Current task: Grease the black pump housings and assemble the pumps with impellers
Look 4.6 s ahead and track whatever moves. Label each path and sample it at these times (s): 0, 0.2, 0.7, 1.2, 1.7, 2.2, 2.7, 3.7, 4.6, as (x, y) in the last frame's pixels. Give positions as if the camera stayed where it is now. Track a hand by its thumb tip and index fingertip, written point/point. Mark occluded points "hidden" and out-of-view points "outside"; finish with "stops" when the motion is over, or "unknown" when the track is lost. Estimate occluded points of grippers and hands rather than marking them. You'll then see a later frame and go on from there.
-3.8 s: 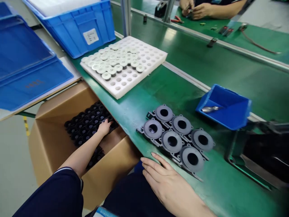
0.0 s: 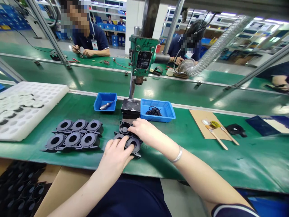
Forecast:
black pump housing: (119, 140) (117, 141) (110, 140) (110, 142) (110, 142) (110, 142) hidden hidden (104, 126)
black pump housing: (133, 145) (131, 147) (124, 145) (124, 145) (123, 146) (120, 144) (117, 143) (114, 140) (103, 140)
black pump housing: (125, 128) (127, 129) (146, 132) (145, 132) (144, 132) (145, 137) (130, 152) stops
black pump housing: hidden hidden (153, 144) (157, 144) (160, 144) (156, 139) (143, 134) (135, 127) hidden
left hand: (130, 153)/(133, 146) (128, 153)/(130, 147) (120, 149)/(123, 145) (145, 154)/(153, 139) (156, 149)/(155, 147) (139, 142)/(141, 136) (122, 151)/(118, 147) (102, 143)/(114, 139) (99, 146)/(102, 139)
right hand: (132, 132)/(130, 131) (132, 131)/(134, 132) (152, 135)/(155, 140) unknown

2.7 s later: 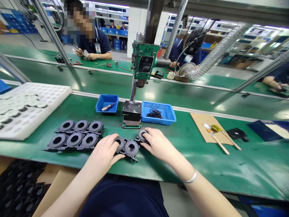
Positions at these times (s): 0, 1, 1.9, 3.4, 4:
black pump housing: (118, 144) (115, 141) (104, 140) stops
black pump housing: (131, 149) (131, 149) (131, 149) (147, 156) (124, 141)
black pump housing: (144, 136) (138, 129) hidden (147, 141) (127, 129)
left hand: (123, 153)/(118, 148) (104, 144)/(115, 140) (100, 146)/(103, 140) (146, 164)/(149, 157) (71, 147)/(65, 125)
right hand: (142, 142)/(143, 137) (136, 134)/(137, 130) (114, 129)/(110, 122) (147, 141)/(143, 133) (119, 150)/(121, 126)

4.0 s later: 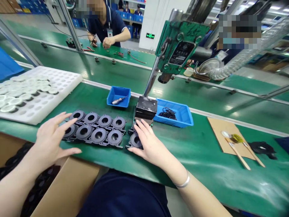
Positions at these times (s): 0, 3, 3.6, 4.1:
black pump housing: (136, 141) (142, 148) stops
black pump housing: (137, 127) (143, 134) stops
bunch of black O-rings: (168, 113) (171, 118) (175, 117) (186, 109)
right hand: (130, 150)/(133, 125) (176, 118)/(172, 115) (179, 118)/(175, 116) (183, 108)/(182, 110)

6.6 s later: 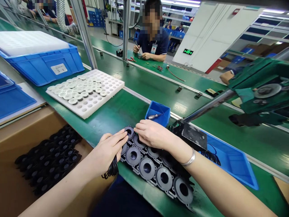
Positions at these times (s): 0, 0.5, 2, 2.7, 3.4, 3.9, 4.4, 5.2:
bunch of black O-rings: (111, 168) (116, 168) (125, 176) (126, 174) (128, 177) (138, 171) (137, 182) (138, 183)
left hand: (119, 147)/(129, 139) (120, 148)/(129, 138) (135, 155)/(142, 147) (130, 154)/(143, 147) (129, 155)/(141, 147) (145, 158)/(147, 148) (140, 165)/(151, 151) (146, 166)/(155, 158)
right hand: (136, 135)/(137, 135) (135, 143)/(130, 141) (142, 134)/(144, 136) (149, 142)/(145, 137) (150, 152)/(143, 150) (145, 174)/(149, 173) (157, 154)/(159, 159) (159, 147)/(153, 142)

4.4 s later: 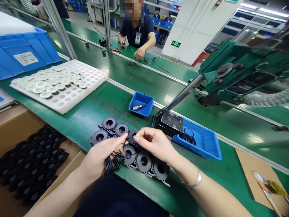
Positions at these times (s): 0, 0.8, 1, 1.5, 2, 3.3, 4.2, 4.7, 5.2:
bunch of black O-rings: (112, 165) (118, 167) (119, 166) (122, 168) (122, 169) (128, 174) (136, 177) (137, 180) (144, 170)
left hand: (118, 150)/(127, 136) (126, 151)/(136, 144) (127, 149)/(136, 140) (123, 151)/(136, 143) (124, 151)/(136, 143) (136, 155)/(144, 148) (136, 159)/(150, 152) (137, 160)/(150, 152) (148, 156)/(155, 148)
right hand: (134, 138)/(138, 143) (140, 133)/(135, 129) (141, 135)/(136, 130) (144, 141)/(147, 143) (144, 148)/(138, 147) (154, 138)/(157, 145) (161, 150)/(160, 149) (161, 157)/(152, 155) (154, 174)/(156, 175)

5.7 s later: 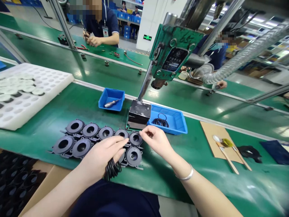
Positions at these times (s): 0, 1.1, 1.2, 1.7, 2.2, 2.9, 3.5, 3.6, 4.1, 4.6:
bunch of black O-rings: (112, 168) (124, 172) (124, 173) (102, 160) (10, 197) (34, 187) (33, 188) (31, 189) (48, 181) (22, 202)
thin black O-ring: hidden hidden hidden (111, 154) (65, 142) (70, 141) (63, 140) stops
left hand: (121, 149)/(129, 140) (124, 156)/(137, 146) (125, 155)/(137, 145) (108, 146)/(113, 139) (26, 167)/(33, 149) (51, 159)/(57, 144) (48, 161)/(52, 146) (47, 161)/(53, 145) (61, 165)/(64, 149) (46, 169)/(50, 152)
right hand: (140, 132)/(142, 137) (148, 146)/(141, 146) (148, 148)/(139, 147) (102, 166)/(111, 163) (66, 135)/(74, 139) (67, 135)/(65, 135) (62, 148)/(52, 150) (54, 146)/(48, 145) (31, 181)/(59, 172) (80, 138)/(86, 141)

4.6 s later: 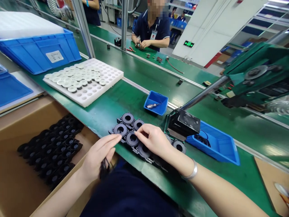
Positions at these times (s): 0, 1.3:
bunch of black O-rings: (105, 168) (121, 168)
left hand: (113, 149)/(122, 137) (124, 151)/(134, 144)
right hand: (136, 132)/(139, 137) (143, 149)/(136, 146)

